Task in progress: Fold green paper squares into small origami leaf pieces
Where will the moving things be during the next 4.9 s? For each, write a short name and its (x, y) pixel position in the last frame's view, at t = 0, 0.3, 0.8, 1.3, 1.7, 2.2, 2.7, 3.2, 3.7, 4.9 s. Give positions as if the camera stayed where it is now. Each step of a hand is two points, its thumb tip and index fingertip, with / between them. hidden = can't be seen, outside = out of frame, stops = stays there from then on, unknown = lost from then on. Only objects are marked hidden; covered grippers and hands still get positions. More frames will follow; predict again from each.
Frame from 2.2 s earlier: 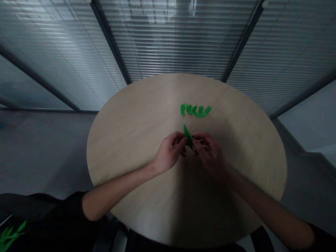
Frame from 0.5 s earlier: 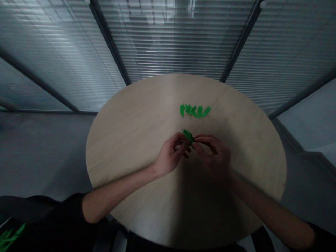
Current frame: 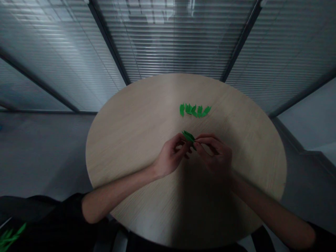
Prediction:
left hand: (192, 143)/(192, 145) (192, 143)/(191, 145) (191, 142)/(188, 145) (189, 142)/(189, 144) (191, 144)/(191, 146) (191, 143)/(190, 148) stops
right hand: (196, 143)/(194, 144) (195, 143)/(198, 140) (193, 142)/(192, 144) (191, 143)/(191, 146) (193, 142)/(192, 145) (193, 141)/(192, 147) (192, 142)/(194, 151) (192, 142)/(192, 150) (194, 140)/(194, 152) (194, 142)/(195, 149)

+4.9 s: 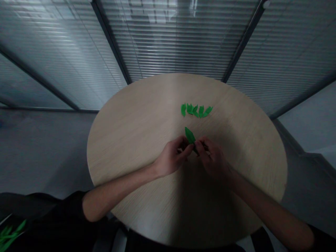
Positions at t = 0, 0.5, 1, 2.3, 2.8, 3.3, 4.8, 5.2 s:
green folded paper piece: (192, 139) (192, 138) (190, 138) (186, 140) (184, 144) (183, 143) (192, 141) (193, 138)
left hand: (194, 146)/(191, 150) (195, 144)/(191, 149) (194, 144)/(191, 146) (197, 141)/(190, 151) (197, 145)/(192, 166) (194, 143)/(192, 167) (196, 143)/(190, 149) (192, 141)/(185, 139)
right hand: (195, 142)/(195, 149) (194, 143)/(194, 149) (192, 144)/(192, 149) (191, 148)/(188, 158) (189, 151)/(187, 162) (190, 151)/(187, 164) (193, 144)/(193, 156) (193, 143)/(193, 153)

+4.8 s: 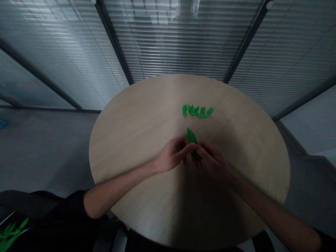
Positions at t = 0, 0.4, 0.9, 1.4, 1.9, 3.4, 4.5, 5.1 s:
left hand: (197, 144)/(191, 150) (194, 141)/(186, 139) (193, 143)/(187, 139) (193, 144)/(189, 136) (194, 143)/(189, 135) (195, 143)/(189, 135) (193, 143)/(187, 138) (193, 144)/(188, 140)
right hand: (194, 145)/(194, 156) (194, 144)/(194, 153) (193, 144)/(190, 153) (195, 143)/(195, 148) stops

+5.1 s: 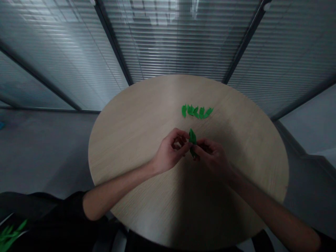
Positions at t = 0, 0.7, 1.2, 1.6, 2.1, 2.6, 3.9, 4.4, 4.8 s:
left hand: (193, 144)/(187, 140) (190, 148)/(192, 147) (187, 152)/(196, 151) (187, 152)/(194, 150) (186, 153)/(194, 152) (194, 144)/(191, 149) (195, 144)/(187, 141) (193, 147)/(195, 139) (194, 147)/(196, 139)

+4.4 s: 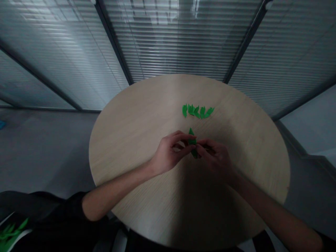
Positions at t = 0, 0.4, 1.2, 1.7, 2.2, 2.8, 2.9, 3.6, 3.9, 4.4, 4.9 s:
green folded paper piece: (193, 143) (194, 144) (195, 146) (197, 146) (199, 150) (193, 145) (192, 144) (195, 148) (197, 152) (197, 153) (196, 148)
left hand: (194, 148)/(196, 140) (195, 147)/(197, 139) (194, 146)/(199, 143) (194, 144)/(200, 141) (192, 146)/(194, 142) (193, 145)/(193, 144) (193, 145)/(192, 145) (193, 151)/(196, 147) (190, 153)/(198, 147) (194, 151)/(198, 146) (194, 146)/(194, 143)

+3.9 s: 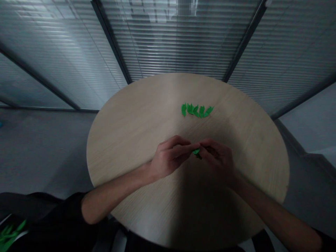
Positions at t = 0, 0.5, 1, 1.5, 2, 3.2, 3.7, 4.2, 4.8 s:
green folded paper piece: (197, 152) (197, 153) (195, 147) (195, 147) (195, 148) (193, 144) (192, 143) (193, 142) (191, 141)
left hand: (190, 152)/(198, 147) (194, 150)/(198, 145) (193, 145)/(194, 143) (193, 144)/(194, 143) (195, 145)/(194, 146) (194, 141)/(190, 143) (192, 140)/(189, 142) (192, 143)/(190, 143) (196, 142)/(191, 144)
right hand: (197, 148)/(196, 151) (197, 148)/(195, 149) (197, 144)/(192, 145) (196, 143)/(193, 146) (196, 142)/(195, 147) (193, 145)/(191, 153) (191, 146)/(190, 156) stops

